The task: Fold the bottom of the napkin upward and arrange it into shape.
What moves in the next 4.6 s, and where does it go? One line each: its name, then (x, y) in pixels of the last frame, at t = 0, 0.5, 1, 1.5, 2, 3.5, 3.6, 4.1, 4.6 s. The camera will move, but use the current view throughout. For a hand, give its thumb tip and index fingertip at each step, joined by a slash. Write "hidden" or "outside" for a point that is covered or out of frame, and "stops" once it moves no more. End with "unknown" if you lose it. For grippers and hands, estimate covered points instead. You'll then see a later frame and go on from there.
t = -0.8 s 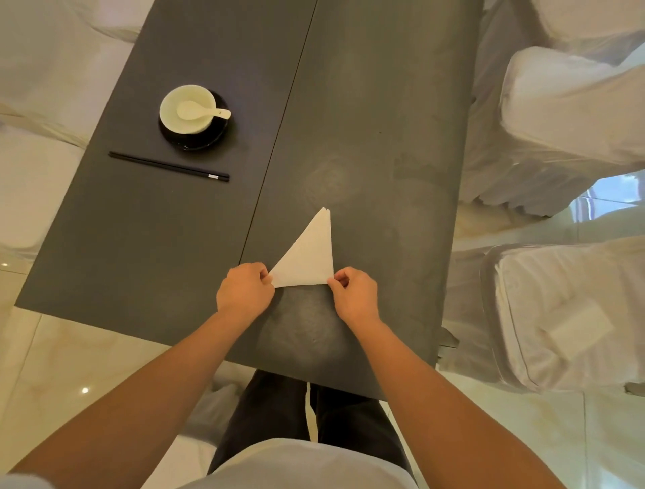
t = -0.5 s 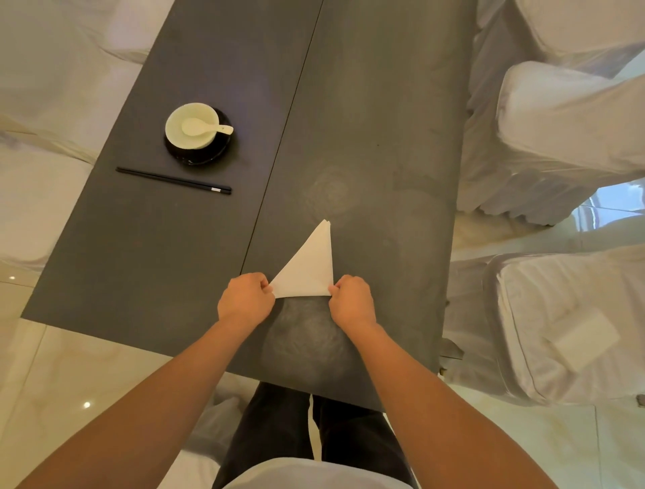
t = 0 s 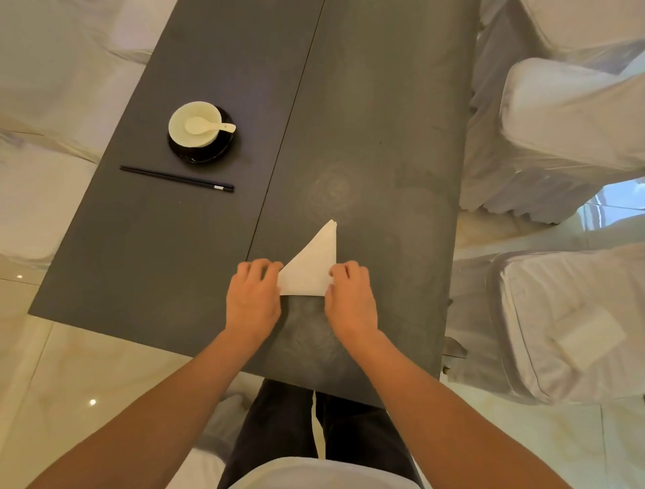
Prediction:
white folded napkin: (313, 269) (312, 269) (313, 268) (310, 265) (311, 266) (323, 299) (327, 311) (325, 314) (329, 276)
left hand: (275, 292)/(276, 270) (304, 324)/(296, 288) (297, 307)/(284, 274) (330, 301)/(323, 266) (330, 302)/(333, 275) (295, 302)/(284, 297) (297, 310)/(288, 307) (289, 295)/(293, 293) (314, 292)/(320, 262)
right hand: (333, 287)/(333, 278) (310, 327)/(305, 289) (328, 332)/(327, 290) (327, 291)/(324, 259) (332, 286)/(316, 252) (347, 280)/(353, 267) (352, 294)/(359, 285) (357, 312)/(360, 299) (361, 294)/(362, 272)

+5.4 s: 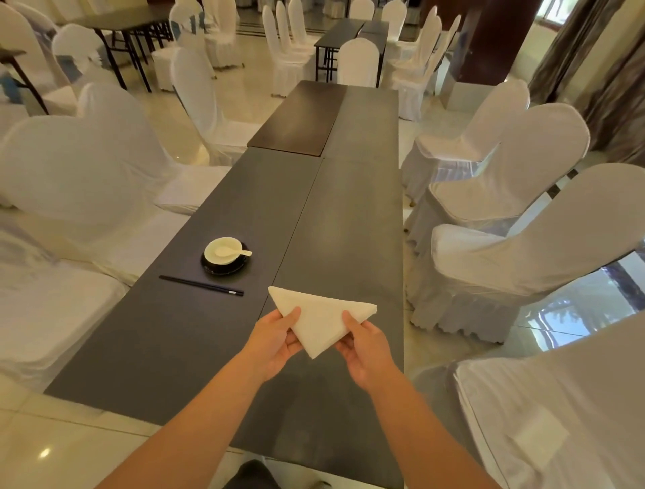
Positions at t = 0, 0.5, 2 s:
white folded napkin: (319, 320) (262, 312) (192, 321)
left hand: (301, 312)/(307, 306) (247, 309)/(253, 304) (178, 320)/(179, 324)
right hand: (342, 315)/(337, 312) (266, 321)/(269, 315) (195, 334)/(198, 333)

